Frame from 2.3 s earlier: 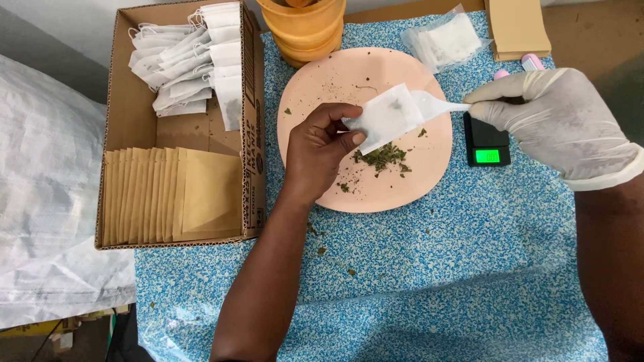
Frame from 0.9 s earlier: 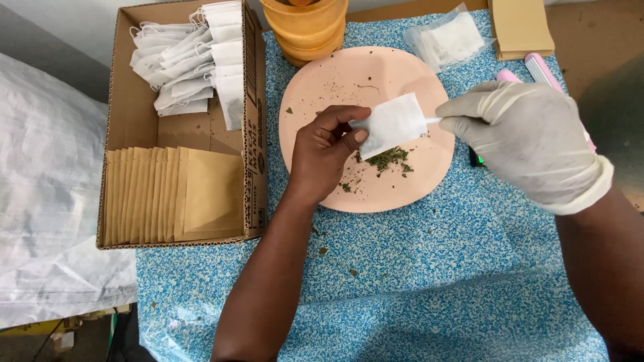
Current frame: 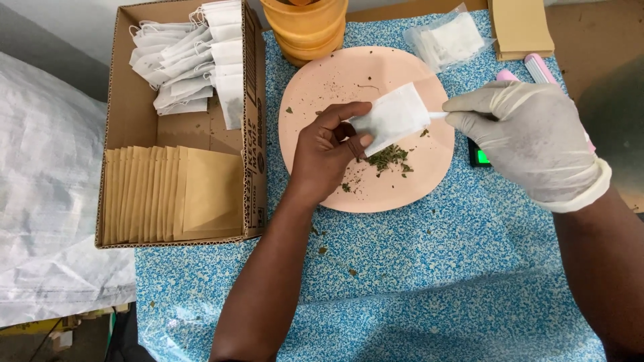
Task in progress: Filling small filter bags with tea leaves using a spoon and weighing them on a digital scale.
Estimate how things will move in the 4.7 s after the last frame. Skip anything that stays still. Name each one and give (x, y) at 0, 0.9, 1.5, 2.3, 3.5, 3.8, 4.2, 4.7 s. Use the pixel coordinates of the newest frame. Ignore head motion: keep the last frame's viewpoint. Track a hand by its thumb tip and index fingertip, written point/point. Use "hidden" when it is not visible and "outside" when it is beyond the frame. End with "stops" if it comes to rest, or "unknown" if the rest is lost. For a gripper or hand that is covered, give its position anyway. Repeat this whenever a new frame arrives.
white filter tea bag: (391, 118) (392, 121) (390, 125) (391, 123) (379, 112) (373, 108) (341, 97) (335, 92)
white plastic spoon: (435, 116) (433, 119) (430, 123) (431, 123) (439, 111) (440, 104) (434, 116) (388, 138)
left hand: (368, 138)/(366, 108) (367, 138)/(366, 111) (364, 133)/(364, 109) (373, 146)/(368, 107) (364, 137)/(351, 101) (363, 135)/(344, 93) (347, 123)/(330, 94) (343, 116)/(335, 103)
right hand: (451, 116)/(441, 111) (449, 121)/(440, 115) (448, 123)/(440, 119) (448, 121)/(438, 122) (457, 116)/(452, 105) (465, 109)/(460, 96) (451, 121)/(448, 112) (402, 137)/(407, 126)

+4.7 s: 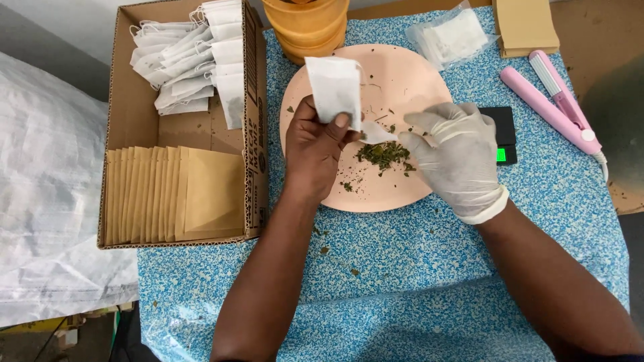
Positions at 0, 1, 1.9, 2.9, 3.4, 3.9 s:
white filter tea bag: (335, 90) (376, 128) stops
white plastic spoon: (389, 137) (407, 140) stops
left hand: (343, 115)/(335, 102) (366, 126)/(365, 116) (371, 126)/(366, 115) stops
right hand: (403, 136)/(408, 125) (409, 118)/(412, 111) (517, 119)/(498, 124) (509, 123)/(504, 123) (551, 120)/(528, 129) (536, 137)/(524, 148)

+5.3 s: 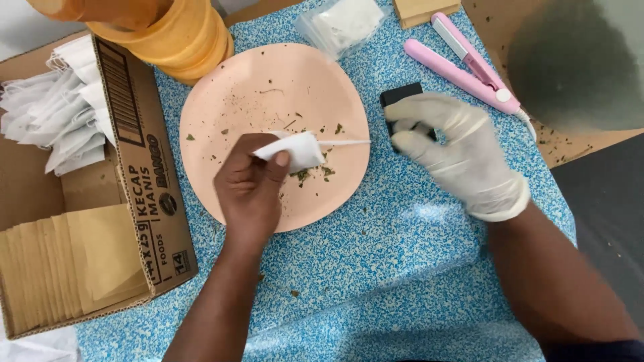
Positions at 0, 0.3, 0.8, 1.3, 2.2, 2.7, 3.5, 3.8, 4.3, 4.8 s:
white filter tea bag: (294, 151) (333, 143) (388, 117) (414, 96) (408, 99) stops
left hand: (286, 153)/(281, 145) (323, 149)/(321, 143) (321, 127)/(318, 110) (225, 152)/(213, 136) (209, 156)/(193, 142) (211, 156)/(194, 142) stops
right hand: (396, 139)/(385, 114) (362, 161)/(353, 139) (399, 122)/(400, 111) (428, 104)/(427, 96) (453, 69)/(453, 60) (454, 70)/(453, 64) (453, 71)/(453, 64) (453, 72)/(453, 63) (451, 73)/(452, 62) (434, 93)/(436, 78)

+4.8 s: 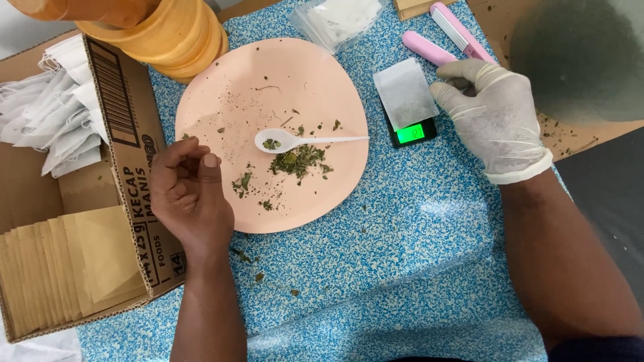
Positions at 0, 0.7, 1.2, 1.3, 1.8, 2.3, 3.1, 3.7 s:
white filter tea bag: (406, 94) (404, 94) (407, 93) (404, 95) (380, 91) (253, 166) (220, 164) (251, 172)
white plastic spoon: (310, 140) (310, 140) (310, 140) (310, 140) (310, 140) (305, 138) (297, 136) (309, 108)
left hand: (207, 157)/(192, 143) (205, 158)/(191, 143) (209, 156)/(196, 144) (211, 157)/(202, 145) (232, 167)/(228, 150) (244, 167)/(237, 150) (205, 163)/(180, 143) (232, 167)/(231, 155)
right hand: (432, 87)/(434, 71) (428, 93)/(430, 78) (432, 97)/(428, 74) (432, 97)/(427, 81) (414, 92)/(414, 87) (278, 168)/(280, 154) (314, 148)/(311, 134) (324, 105)/(318, 104)

